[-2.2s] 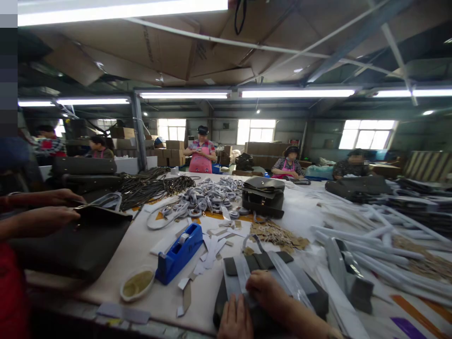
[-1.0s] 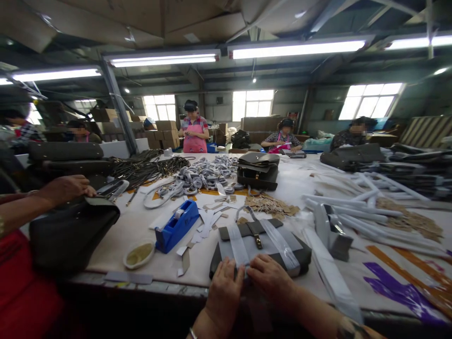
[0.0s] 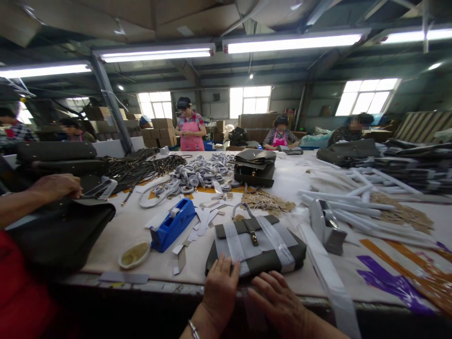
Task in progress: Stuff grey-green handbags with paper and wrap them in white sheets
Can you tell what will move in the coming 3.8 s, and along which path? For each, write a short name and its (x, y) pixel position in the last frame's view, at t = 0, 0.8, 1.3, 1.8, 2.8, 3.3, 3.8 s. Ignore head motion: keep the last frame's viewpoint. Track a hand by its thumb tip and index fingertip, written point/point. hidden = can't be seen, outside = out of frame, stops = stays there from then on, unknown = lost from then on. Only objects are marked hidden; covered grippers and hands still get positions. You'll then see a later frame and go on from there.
translucent plastic wrapping strip: (239, 256) (239, 262) (238, 260) (234, 249) (236, 250) (233, 245) (232, 245)
left hand: (230, 271)/(239, 263) (232, 274)/(239, 265) (231, 278)/(240, 265) (232, 267)/(237, 273) (229, 265)/(235, 270) (244, 275)/(245, 264) (243, 278)/(245, 266)
right hand: (267, 304)/(251, 296) (249, 292)/(243, 294) (243, 267)/(251, 271) (240, 265)/(245, 267) (236, 253)/(240, 258) stops

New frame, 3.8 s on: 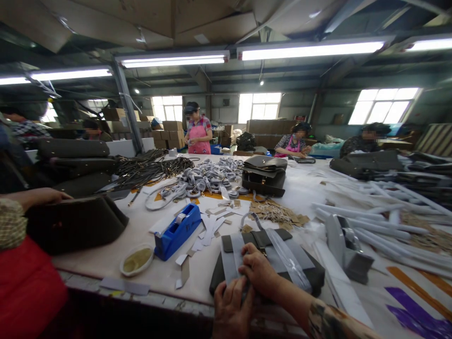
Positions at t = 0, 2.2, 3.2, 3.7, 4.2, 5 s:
grey-green handbag with wrapped straps: (267, 266) (264, 265) (256, 267) (264, 266) stops
left hand: (254, 303)/(256, 288) (250, 292)/(254, 285) (248, 294)/(252, 287) (250, 297)/(253, 287) (254, 297)/(255, 287) (253, 292)/(254, 286)
right hand: (243, 269)/(246, 276) (314, 267)/(316, 274) (258, 270)/(238, 250) (261, 293)/(243, 268) (260, 293)/(241, 269) (253, 272)/(245, 267)

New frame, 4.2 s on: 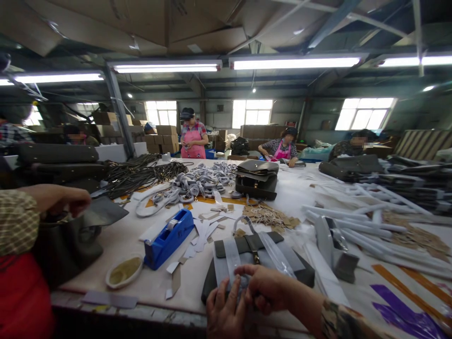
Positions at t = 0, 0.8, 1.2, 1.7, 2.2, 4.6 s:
right hand: (251, 298)/(234, 274) (244, 277)/(237, 272) (240, 267)/(239, 271) (237, 266)/(232, 268) (236, 271)/(233, 274) (293, 291)/(276, 263)

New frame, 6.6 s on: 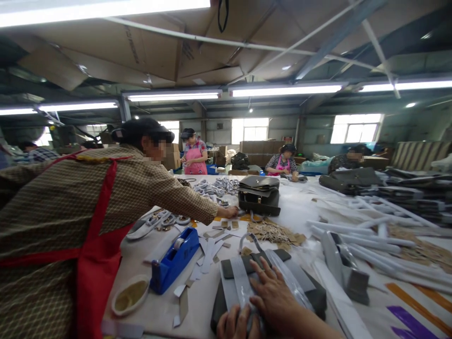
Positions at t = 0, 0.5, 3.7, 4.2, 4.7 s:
grey-green handbag with wrapped straps: (268, 290) (267, 294) hidden (267, 302) hidden
white foam sheet: hidden hidden (418, 281) (286, 287) (236, 279)
translucent plastic wrapping strip: (242, 282) (246, 294) (235, 272) hidden hidden
right hand: (255, 304)/(249, 286) (314, 282)/(314, 273) outside (332, 296)/(327, 303) unknown

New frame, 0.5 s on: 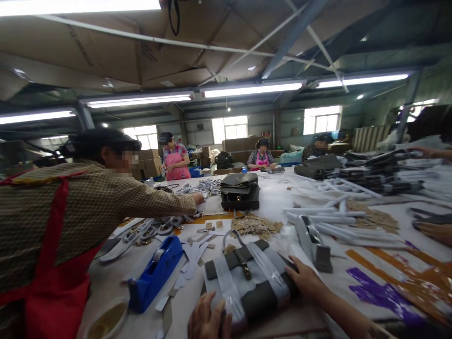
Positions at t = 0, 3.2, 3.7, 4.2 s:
grey-green handbag with wrapped straps: (247, 285) hidden (241, 294) hidden
white foam sheet: hidden (362, 244) (257, 276) (217, 278)
translucent plastic wrapping strip: (229, 290) (218, 272) hidden hidden
right hand: (288, 264)/(289, 255) (396, 252)/(400, 265) (293, 275)/(292, 281) unknown

